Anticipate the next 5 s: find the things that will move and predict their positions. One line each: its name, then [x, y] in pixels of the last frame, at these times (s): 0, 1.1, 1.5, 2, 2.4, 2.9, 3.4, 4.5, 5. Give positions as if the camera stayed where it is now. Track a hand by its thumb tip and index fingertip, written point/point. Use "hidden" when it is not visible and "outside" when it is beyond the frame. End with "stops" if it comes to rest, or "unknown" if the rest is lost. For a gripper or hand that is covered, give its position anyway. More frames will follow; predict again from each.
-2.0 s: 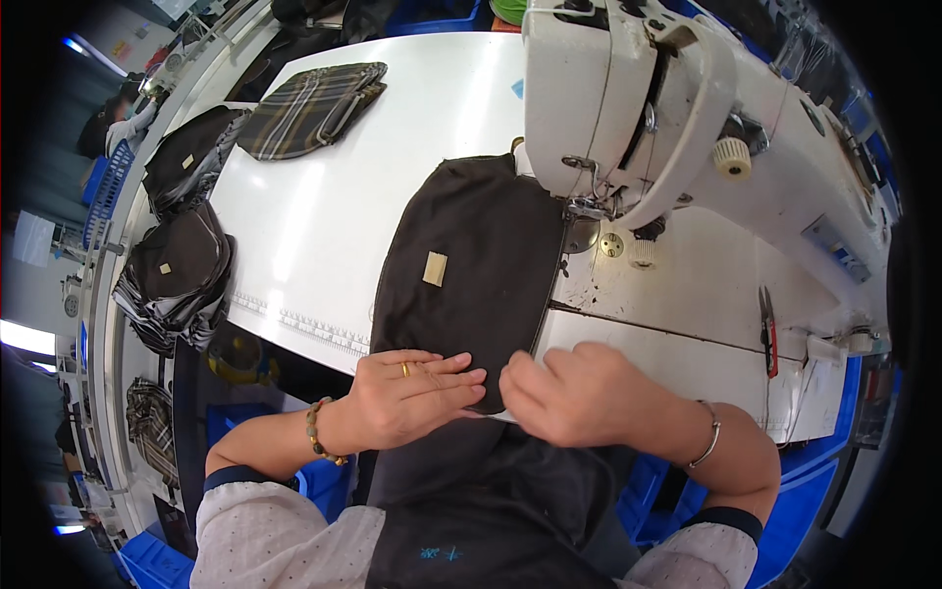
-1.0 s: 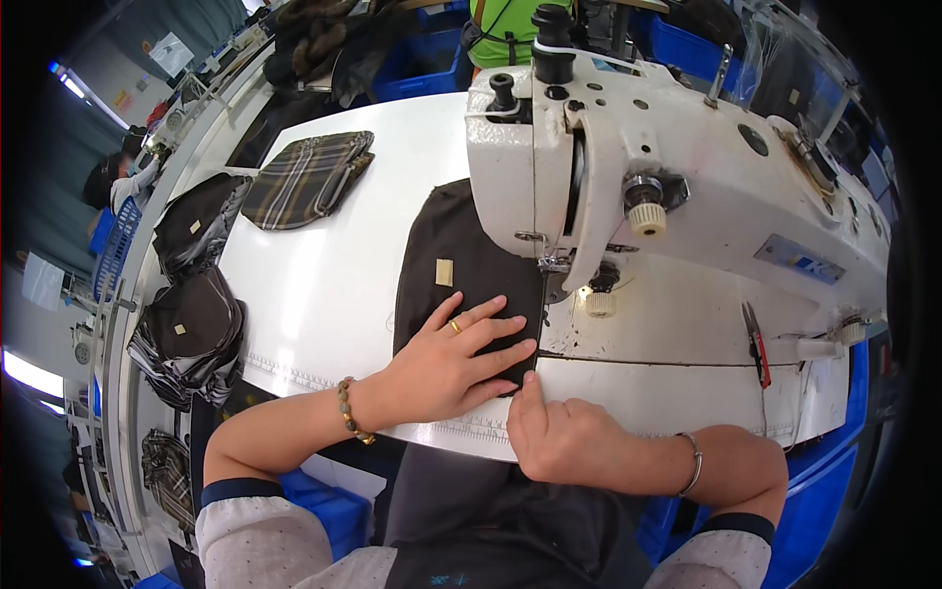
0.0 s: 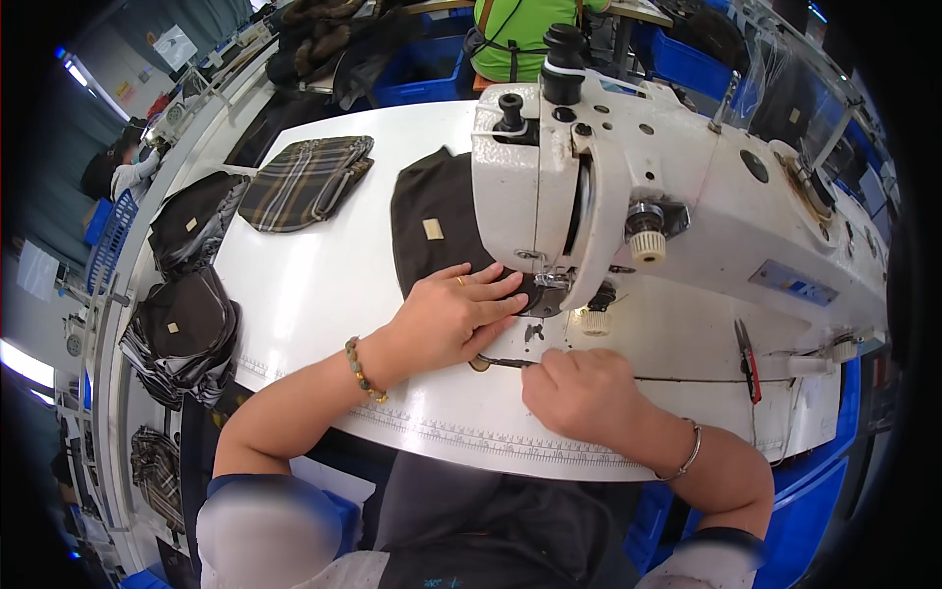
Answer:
dark fabric panel with tan label: [449, 233] [438, 298] [458, 379] [668, 511] [736, 563] [737, 533] hidden hidden hidden
brown plaid fabric panel: [303, 183] [303, 183] [303, 183] [303, 183] [303, 183] [303, 183] [303, 183] [287, 183] [244, 184]
left hand: [508, 325]/[520, 305] [471, 309]/[476, 268] [469, 454]/[453, 376] [476, 473]/[458, 403] [458, 424]/[446, 360] [458, 430]/[451, 369] [410, 370]/[408, 321] [219, 178]/[233, 179] [186, 152]/[219, 136]
right hand: [537, 383]/[546, 386] [529, 309]/[536, 306] [491, 372]/[512, 338] [704, 528]/[708, 514] outside/[747, 588] [710, 527]/[713, 517] [780, 506]/[783, 503] [506, 400]/[501, 395] [500, 393]/[497, 385]

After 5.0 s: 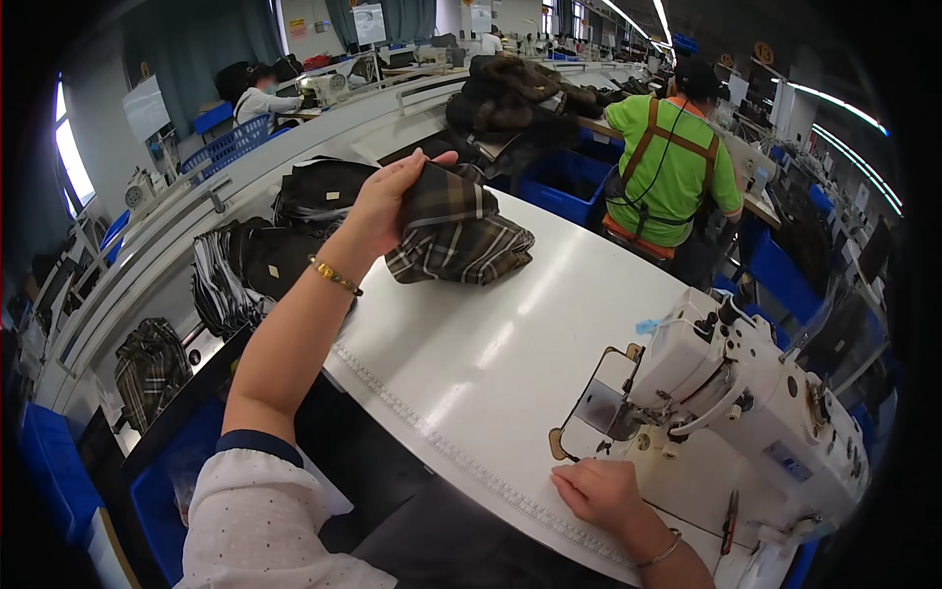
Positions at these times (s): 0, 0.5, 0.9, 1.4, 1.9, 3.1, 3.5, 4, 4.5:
brown plaid fabric panel: hidden [466, 381] [503, 423] [492, 465] [496, 464] [506, 506] [510, 454] [501, 455] [507, 440]
brown plaid fabric panel: [446, 214] [532, 387] [474, 286] [396, 191] [473, 241] hidden hidden hidden hidden
brown plaid fabric panel: hidden [482, 289] [468, 311] [450, 338] [450, 338] [456, 213] [456, 237] stops
left hand: [419, 151]/[448, 159] [543, 402]/[537, 407] [429, 214]/[453, 222] [338, 124]/[352, 125] [462, 238]/[453, 227] [408, 185]/[409, 192] [375, 239]/[365, 226] [340, 307]/[326, 291] [344, 295]/[329, 295]
right hand: [556, 480]/[559, 473] [561, 474]/[558, 440] [567, 459]/[560, 473] [575, 474]/[579, 472] [582, 463]/[583, 461] [580, 475]/[578, 471] [598, 444]/[595, 439] [566, 486]/[570, 471] [563, 489]/[566, 469]

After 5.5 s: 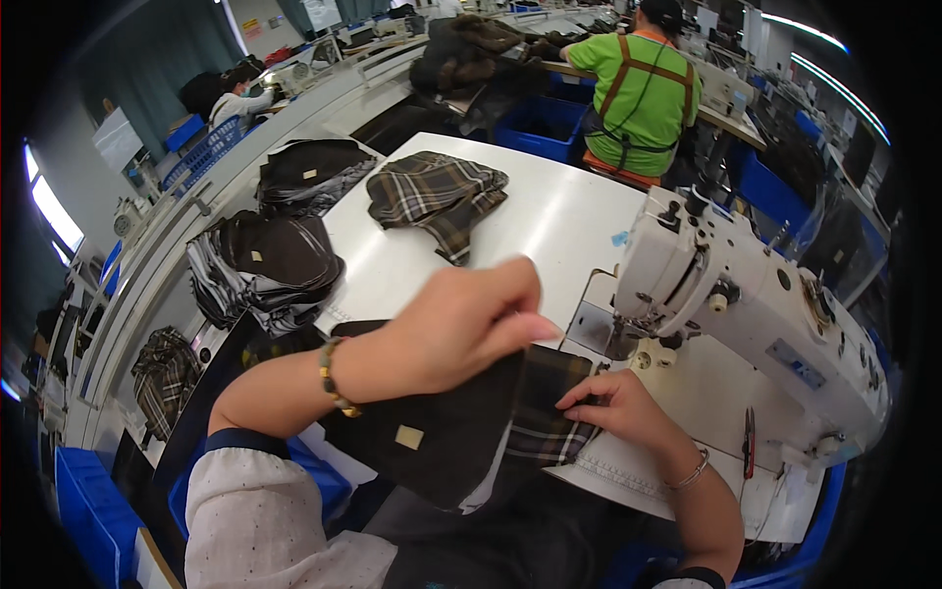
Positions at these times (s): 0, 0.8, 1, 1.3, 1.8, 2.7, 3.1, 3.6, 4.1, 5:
brown plaid fabric panel: [542, 405] [565, 365] hidden hidden hidden hidden hidden hidden hidden hidden
dark fabric panel with tan label: [427, 420] [528, 409] [520, 408] [529, 412] [513, 398] [520, 399] [515, 409] [518, 407] [523, 408] [550, 422]
left hand: [526, 320]/[503, 311] [507, 409]/[510, 392] [489, 410]/[485, 396] [542, 395]/[534, 385] [542, 382]/[527, 369] [543, 389]/[519, 366] [556, 394]/[556, 385] [551, 389]/[553, 384] [561, 393]/[563, 379] [519, 388]/[515, 380]
right hand: [570, 416]/[561, 405] [566, 395]/[573, 391] [557, 412]/[568, 408] [563, 406]/[573, 403] [566, 407]/[581, 411] [568, 405]/[585, 405] [564, 407]/[582, 409] [572, 394]/[578, 400] [566, 399]/[577, 404] [555, 417]/[559, 407]

